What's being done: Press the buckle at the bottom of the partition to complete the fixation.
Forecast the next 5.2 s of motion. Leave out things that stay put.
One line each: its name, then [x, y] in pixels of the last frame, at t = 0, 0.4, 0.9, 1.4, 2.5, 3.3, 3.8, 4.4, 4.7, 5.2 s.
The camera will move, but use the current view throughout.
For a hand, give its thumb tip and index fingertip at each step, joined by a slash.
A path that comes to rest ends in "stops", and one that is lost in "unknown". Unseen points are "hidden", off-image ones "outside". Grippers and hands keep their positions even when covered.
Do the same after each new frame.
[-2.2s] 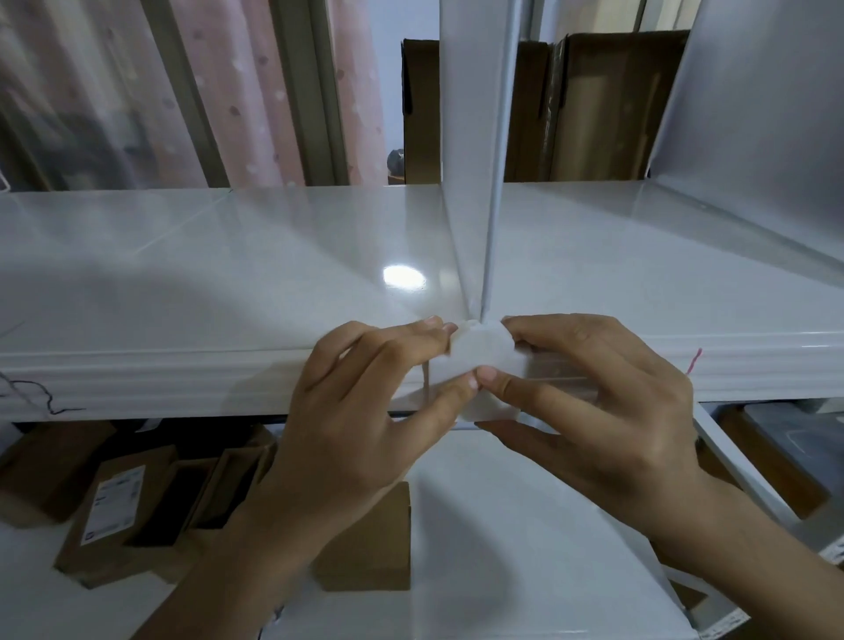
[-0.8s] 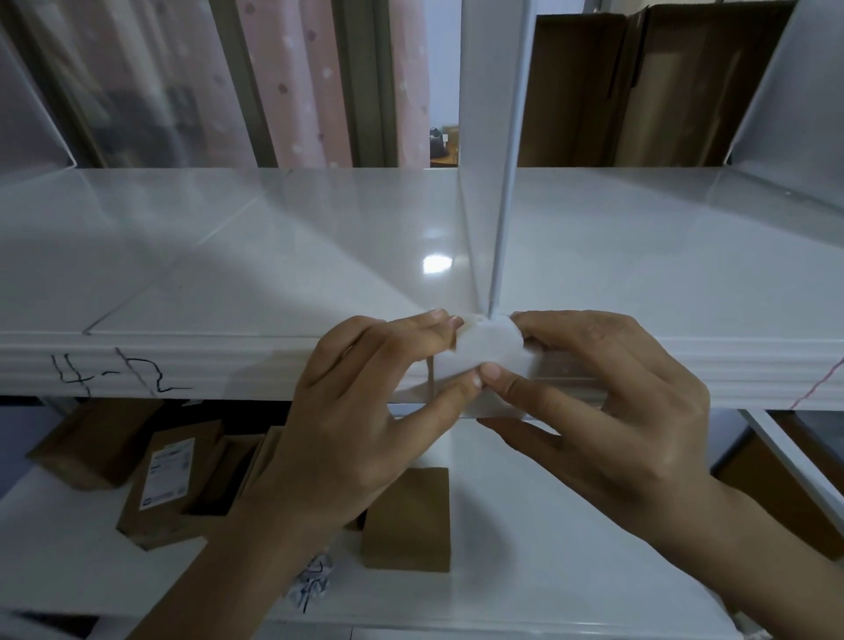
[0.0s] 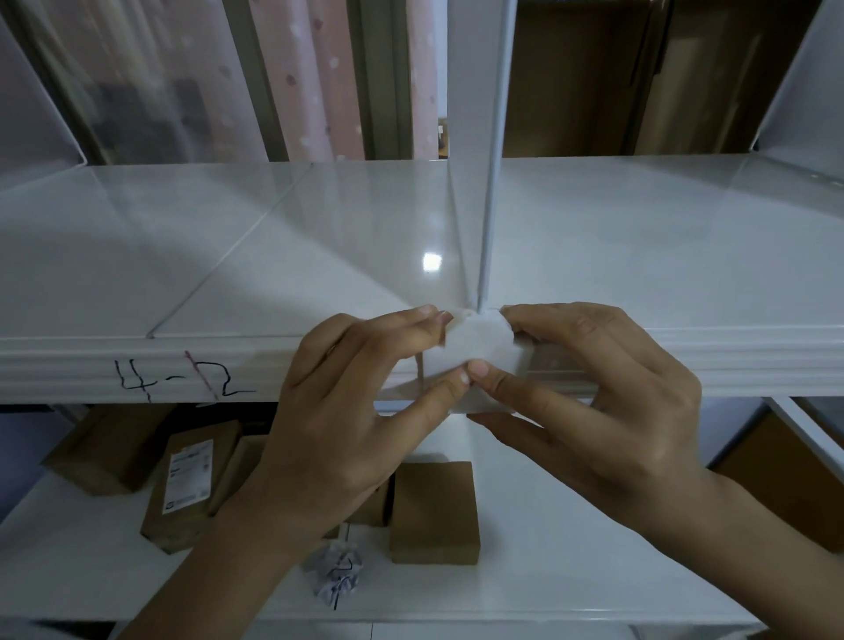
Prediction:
translucent white partition with buckle: [477, 139] [440, 141] [386, 140] [385, 139] [385, 133] [411, 143] [400, 139] [396, 133] [381, 115] [300, 35]
left hand: [457, 361]/[436, 333] [386, 363]/[372, 337] [264, 366]/[260, 341] [209, 369]/[212, 342] [207, 372]/[174, 314] [235, 367]/[215, 311] [270, 399]/[225, 316] [249, 380]/[212, 318] [252, 387]/[221, 317] [249, 411]/[229, 325]
right hand: [486, 372]/[487, 345] [414, 373]/[418, 344] [293, 369]/[294, 342] [242, 376]/[242, 346] [279, 361]/[287, 319] [293, 360]/[309, 309] [291, 363]/[308, 307] [273, 374]/[293, 307] [279, 372]/[294, 310] [316, 425]/[302, 323]

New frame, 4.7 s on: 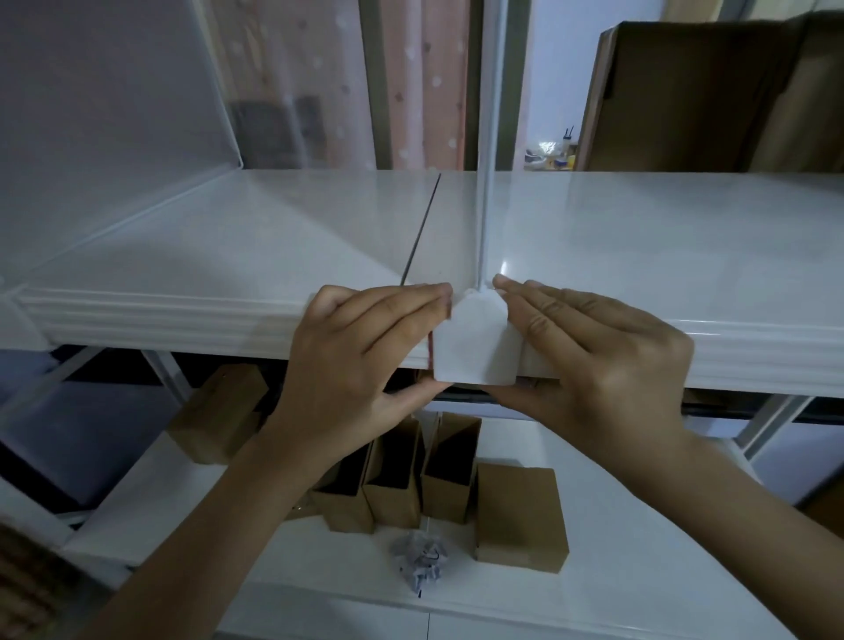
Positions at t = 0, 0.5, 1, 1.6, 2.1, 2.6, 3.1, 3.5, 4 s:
translucent white partition with buckle: [489, 132] [427, 59] [355, 105] stops
left hand: [455, 359]/[447, 296] [455, 379]/[439, 305] [481, 321]/[430, 337] outside outside outside outside outside outside
right hand: [485, 347]/[503, 295] [507, 397]/[508, 306] [698, 321]/[651, 298] outside outside outside outside outside outside

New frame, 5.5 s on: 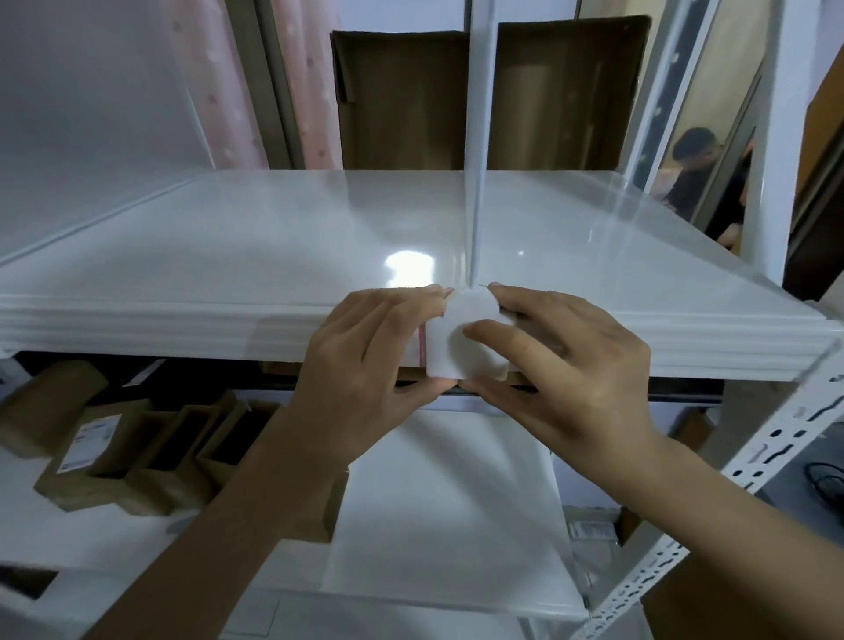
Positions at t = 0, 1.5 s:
translucent white partition with buckle: [480, 119] outside
left hand: [464, 355]/[436, 296] [411, 385]/[440, 301]
right hand: [473, 348]/[484, 315] [463, 383]/[497, 357]

